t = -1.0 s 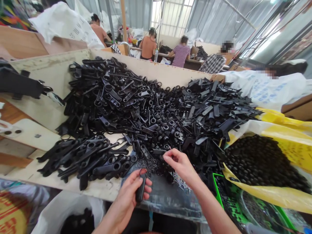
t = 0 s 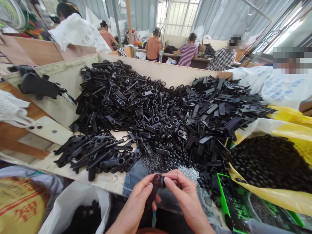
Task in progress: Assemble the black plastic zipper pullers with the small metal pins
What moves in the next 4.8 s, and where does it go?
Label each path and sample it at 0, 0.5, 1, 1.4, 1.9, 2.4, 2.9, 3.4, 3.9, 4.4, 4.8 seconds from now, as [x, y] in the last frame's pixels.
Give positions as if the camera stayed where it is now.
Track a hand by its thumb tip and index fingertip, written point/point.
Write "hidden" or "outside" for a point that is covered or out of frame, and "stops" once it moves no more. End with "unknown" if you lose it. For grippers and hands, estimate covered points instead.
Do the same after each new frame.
black plastic puller body with ring end: [154, 190] [151, 190] [151, 195] [145, 196] [143, 196] [140, 197] [142, 178] [135, 180] [133, 182] [137, 183] [140, 186]
small black plastic insert: [161, 180] [157, 185] [155, 189] hidden hidden hidden hidden hidden hidden hidden hidden
left hand: [155, 179]/[159, 175] [160, 190]/[162, 179] [157, 192]/[163, 183] [149, 200]/[151, 185] [147, 201]/[147, 191] [146, 200]/[147, 193] [143, 178]/[144, 179] [143, 178]/[140, 186] [145, 179]/[142, 186] [149, 181]/[146, 188] [151, 179]/[145, 189]
right hand: [165, 177]/[161, 179] [161, 183]/[156, 183] [158, 188]/[155, 183] [151, 182]/[147, 184] [145, 182]/[140, 183] [145, 194]/[140, 185] [163, 174]/[160, 177] [155, 170]/[153, 176] [155, 172]/[154, 179] [151, 181]/[151, 188] [153, 183]/[151, 185]

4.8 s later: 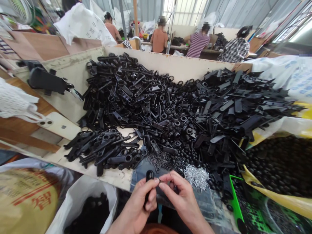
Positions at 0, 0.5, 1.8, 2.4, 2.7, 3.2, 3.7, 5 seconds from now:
black plastic puller body with ring end: [148, 185] [155, 192] [150, 186] [150, 186] [149, 188] [150, 186] hidden [149, 172]
thin metal pick tool: hidden hidden hidden [155, 190] [153, 190] [153, 187] [196, 145] [169, 180]
left hand: [160, 178]/[153, 187] [162, 190]/[163, 184] [156, 186]/[158, 190] [155, 186]/[157, 186] [155, 186]/[157, 189] [154, 188]/[152, 177] unknown
right hand: [161, 182]/[159, 184] [167, 182]/[165, 183] [160, 192]/[152, 187] [161, 194]/[158, 202] [163, 198]/[157, 201] [160, 198]/[155, 191] [194, 150]/[192, 151] [160, 182]/[156, 187]

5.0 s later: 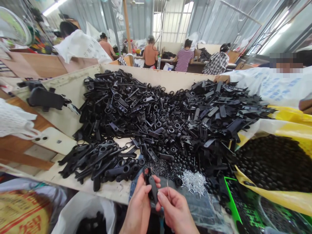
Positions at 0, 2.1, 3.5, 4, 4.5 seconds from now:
black plastic puller body with ring end: [148, 181] hidden [116, 168] hidden hidden
black plastic puller body with ring end: hidden hidden [172, 157] [180, 159] [159, 165]
thin metal pick tool: [168, 188] hidden [176, 154] [174, 149] [173, 144]
flat black plastic cover plate: [154, 190] hidden [116, 170] hidden hidden
right hand: [159, 191]/[155, 197] [157, 187]/[158, 189] [173, 161]/[173, 158] [184, 165]/[181, 162] [174, 149]/[173, 146]

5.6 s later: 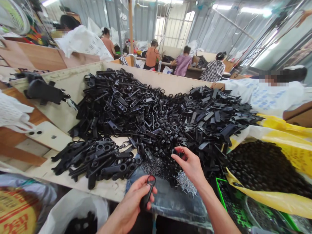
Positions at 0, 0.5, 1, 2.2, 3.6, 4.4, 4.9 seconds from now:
black plastic puller body with ring end: [147, 193] [153, 193] [151, 197] [143, 208] [148, 185] [135, 191] [139, 191]
small black plastic insert: [177, 153] [157, 187] [156, 193] hidden hidden hidden hidden
left hand: [155, 183]/[155, 179] [159, 190]/[162, 184] [159, 196]/[161, 192] [147, 214]/[149, 203] [145, 186]/[149, 186] [144, 187]/[142, 199] [151, 187]/[149, 194]
right hand: [172, 154]/[173, 150] [159, 190]/[155, 182] [161, 196]/[153, 190] [146, 195]/[139, 192] [158, 177]/[156, 182] [158, 184]/[156, 189] [154, 190]/[152, 195]

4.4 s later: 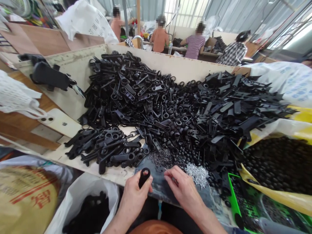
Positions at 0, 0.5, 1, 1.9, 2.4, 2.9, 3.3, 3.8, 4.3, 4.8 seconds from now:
black plastic puller body with ring end: [143, 178] [147, 178] [149, 179] [152, 188] [158, 188] [161, 184] stops
left hand: [152, 175]/[150, 186] [160, 177]/[157, 182] [163, 177]/[158, 183] [165, 178]/[160, 183] [167, 183]/[164, 183] [170, 196]/[170, 185] [165, 196]/[168, 181] [163, 194]/[163, 176] [164, 192]/[166, 180] [164, 191]/[166, 183]
right hand: [166, 174]/[164, 178] [163, 180]/[160, 184] [162, 178]/[161, 182] [165, 181]/[162, 183] [170, 181]/[168, 181] [166, 183]/[164, 182] [167, 183]/[165, 192] [167, 183]/[166, 191] [167, 186]/[165, 194] [167, 189]/[163, 192]

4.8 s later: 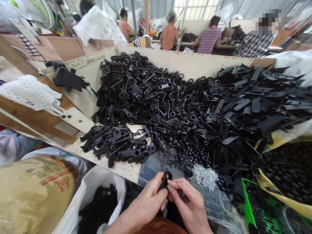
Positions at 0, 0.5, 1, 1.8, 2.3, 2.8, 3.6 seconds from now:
black plastic puller body with ring end: [165, 183] [164, 180] [161, 176] [161, 176] [159, 172] [163, 170] [161, 164]
thin metal pick tool: hidden hidden hidden [164, 179] [163, 174] [214, 142] hidden
left hand: [168, 188]/[171, 181] [169, 179]/[170, 180] [165, 177]/[167, 174] [165, 177]/[167, 178] [165, 173]/[162, 169] [173, 165]/[167, 160] [164, 166]/[162, 154]
right hand: [170, 187]/[166, 190] [171, 186]/[165, 187] [178, 185]/[169, 181] [173, 188]/[167, 191] [171, 188]/[167, 184] [215, 143]/[213, 145] [169, 173]/[167, 172]

